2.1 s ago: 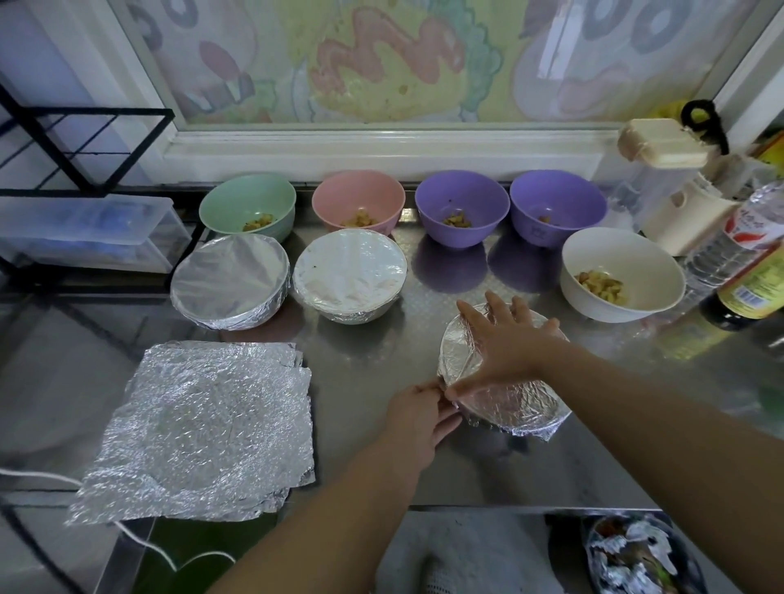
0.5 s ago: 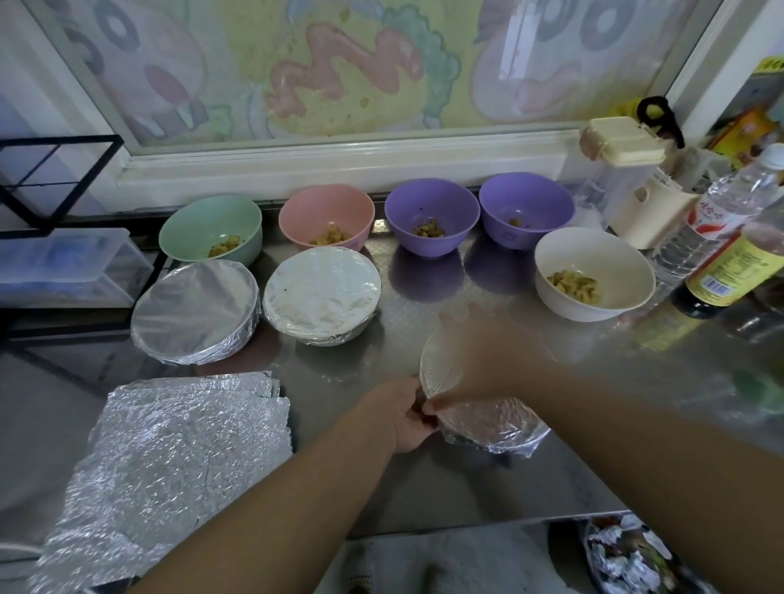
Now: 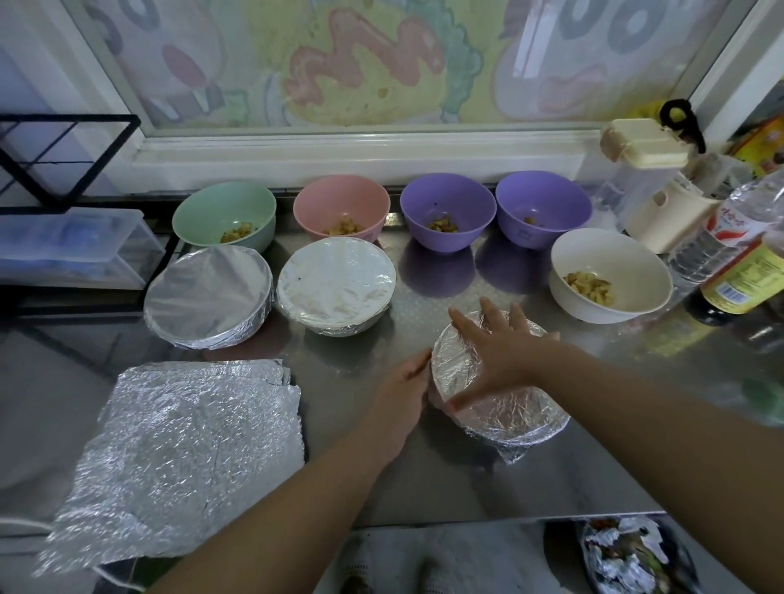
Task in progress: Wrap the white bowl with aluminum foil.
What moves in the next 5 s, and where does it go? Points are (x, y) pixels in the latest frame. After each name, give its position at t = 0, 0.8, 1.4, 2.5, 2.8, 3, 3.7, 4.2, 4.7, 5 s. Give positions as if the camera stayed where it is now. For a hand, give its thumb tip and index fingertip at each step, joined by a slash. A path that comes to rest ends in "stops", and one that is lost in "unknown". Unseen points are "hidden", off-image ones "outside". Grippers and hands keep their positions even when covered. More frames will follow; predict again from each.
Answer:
left hand: (437, 372)/(446, 349) (435, 399)/(444, 392) (421, 359)/(430, 342) (419, 372)/(422, 375) (423, 362)/(419, 369) (427, 358)/(415, 365) (437, 429)/(425, 391) (447, 437)/(434, 419) (433, 416)/(421, 407) (428, 410)/(422, 400)
right hand: (445, 417)/(450, 311) (443, 416)/(452, 309) (427, 371)/(471, 289) (439, 413)/(443, 306) (437, 414)/(442, 306) (439, 413)/(442, 307) (445, 429)/(435, 314) stops

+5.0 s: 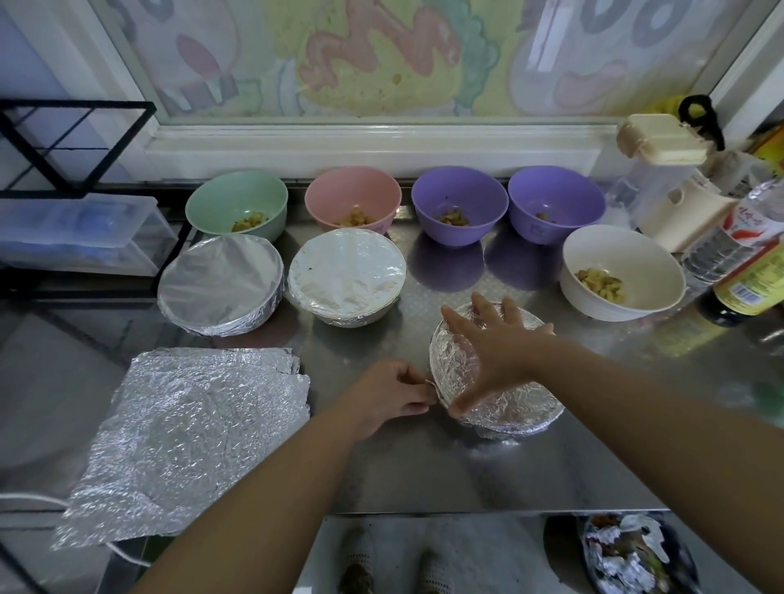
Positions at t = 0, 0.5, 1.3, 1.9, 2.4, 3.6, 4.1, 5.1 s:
left hand: (435, 402)/(429, 392) (451, 387)/(457, 392) (433, 351)/(450, 370) (436, 315)/(451, 348) (425, 336)/(468, 349) (430, 299)/(476, 351) (434, 290)/(454, 338) (442, 433)/(432, 398)
right hand: (452, 420)/(444, 307) (451, 420)/(445, 306) (449, 420)/(445, 306) (448, 419)/(446, 306) (445, 418)/(446, 306) (441, 424)/(442, 311) (428, 411)/(447, 305) (435, 424)/(435, 311)

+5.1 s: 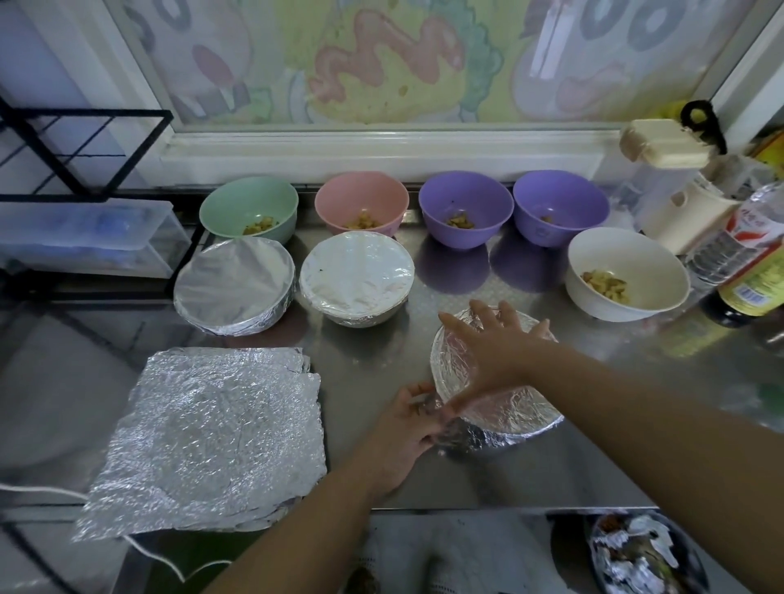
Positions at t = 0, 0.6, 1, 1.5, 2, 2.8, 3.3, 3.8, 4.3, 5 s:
foil-covered bowl: (496, 380) (496, 377) (496, 377) (496, 377) (499, 375) (508, 366) (513, 362) (511, 365) (502, 369) (498, 370)
left hand: (450, 431)/(440, 397) (441, 397)/(431, 386) (445, 404)/(450, 395) (441, 392)/(458, 383) (453, 331)/(489, 360) (430, 320)/(461, 330) (460, 319)/(505, 321) (446, 312)/(476, 310) (432, 298)/(453, 299) (468, 440)/(465, 418)
right hand: (443, 421)/(442, 311) (444, 419)/(441, 311) (443, 421)/(441, 313) (442, 421)/(442, 312) (442, 421)/(441, 312) (455, 412)/(457, 307) (475, 399)/(479, 299) (469, 396)/(480, 299) (443, 378)/(490, 297) (448, 403)/(455, 299)

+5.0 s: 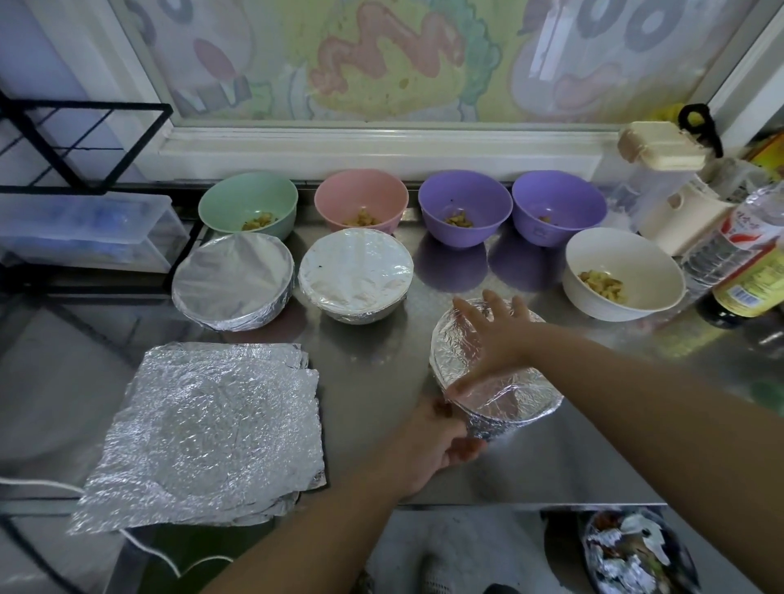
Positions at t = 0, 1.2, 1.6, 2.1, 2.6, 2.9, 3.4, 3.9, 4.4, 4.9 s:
foil-covered bowl: (496, 367) (493, 364) (493, 364) (489, 364) (494, 363) (494, 363) (489, 365) (485, 353) stops
left hand: (465, 437)/(463, 415) (472, 419)/(469, 409) (457, 412)/(469, 410) (431, 338)/(477, 367) (434, 331)/(473, 359) (430, 327)/(468, 363) (413, 302)/(423, 330) (446, 351)/(474, 342) (437, 326)/(465, 339) (450, 373)/(448, 356)
right hand: (446, 399)/(453, 297) (446, 402)/(457, 301) (444, 400)/(457, 300) (440, 398)/(459, 300) (436, 395)/(461, 300) (436, 393)/(462, 299) (440, 353)/(494, 300) (436, 379)/(467, 287) (436, 382)/(468, 287) (496, 430)/(507, 368)

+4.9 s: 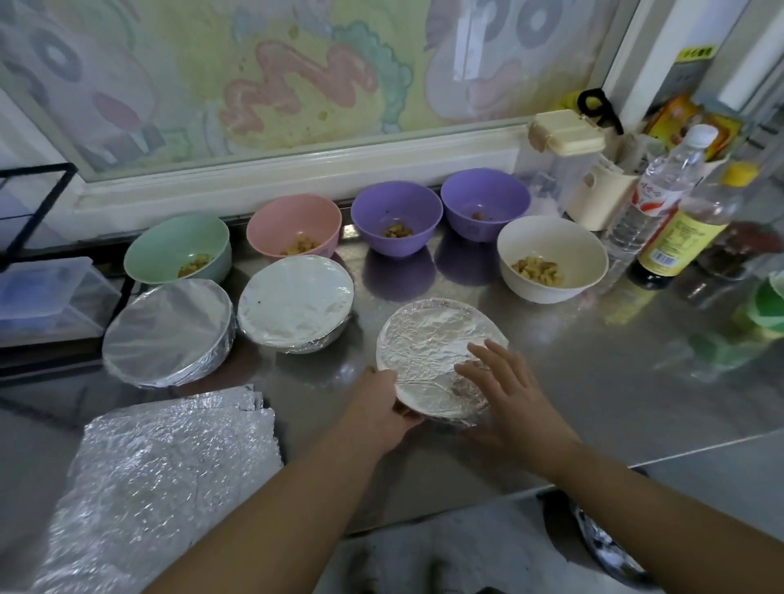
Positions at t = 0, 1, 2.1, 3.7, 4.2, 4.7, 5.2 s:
foil-covered bowl: (440, 360) (435, 346) (433, 342) (412, 285) (410, 279) (414, 278) (411, 286)
white bowl with chopped food: (551, 260) (551, 260) (551, 260) (551, 260) (551, 260) (548, 264) (521, 339)
left hand: (405, 384)/(402, 367) (393, 365)/(392, 348) (395, 361)/(399, 348) (390, 323)/(386, 312) (376, 323)/(381, 324) (386, 326)/(388, 318) (386, 360)/(388, 355)
right hand: (456, 432)/(458, 369) (482, 369)/(468, 382) (482, 366)/(473, 356) (457, 315)/(454, 295) (512, 292)/(511, 302) (529, 299)/(528, 291) (503, 391)/(496, 373)

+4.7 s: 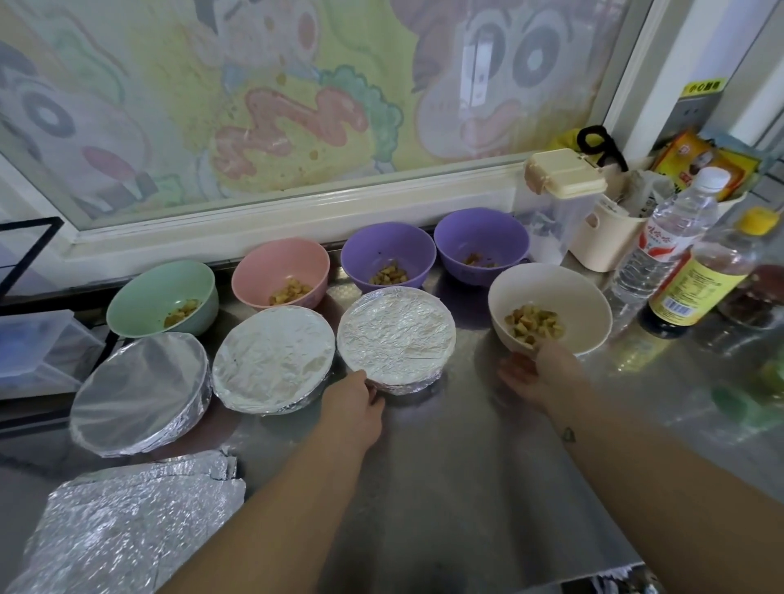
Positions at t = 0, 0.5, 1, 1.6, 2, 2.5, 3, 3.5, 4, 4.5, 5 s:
foil-covered bowl: (396, 338) (387, 353) stops
white bowl with chopped food: (549, 312) (525, 418) (388, 538) outside stops
crinkled aluminum foil sheet: (135, 529) (135, 529) (135, 529) (177, 534) (208, 500) (361, 448) (316, 408) (280, 391) (277, 396) (316, 381) (438, 407)
stack of aluminum foil sheets: (135, 533) (135, 533) (135, 533) (135, 533) outside (200, 572) (236, 567) (242, 552) (197, 566) (130, 586) (142, 583)
left hand: (372, 382)/(374, 374) (369, 423)/(370, 419) (268, 500)/(280, 471) outside/(173, 541) (180, 556)/(159, 492) outside/(319, 481) (274, 543)/(228, 476) (136, 561)/(138, 542) outside/(269, 580) outside/(254, 492) (354, 461)/(353, 444)
right hand: (528, 351)/(528, 341) (498, 462)/(491, 438) (386, 503)/(381, 519) (219, 568)/(235, 512) (253, 524)/(220, 495) (435, 467)/(420, 448) (367, 431)/(349, 416) (334, 424)/(310, 407) (321, 427)/(297, 409) (379, 406)/(362, 386) (543, 429)/(536, 420)

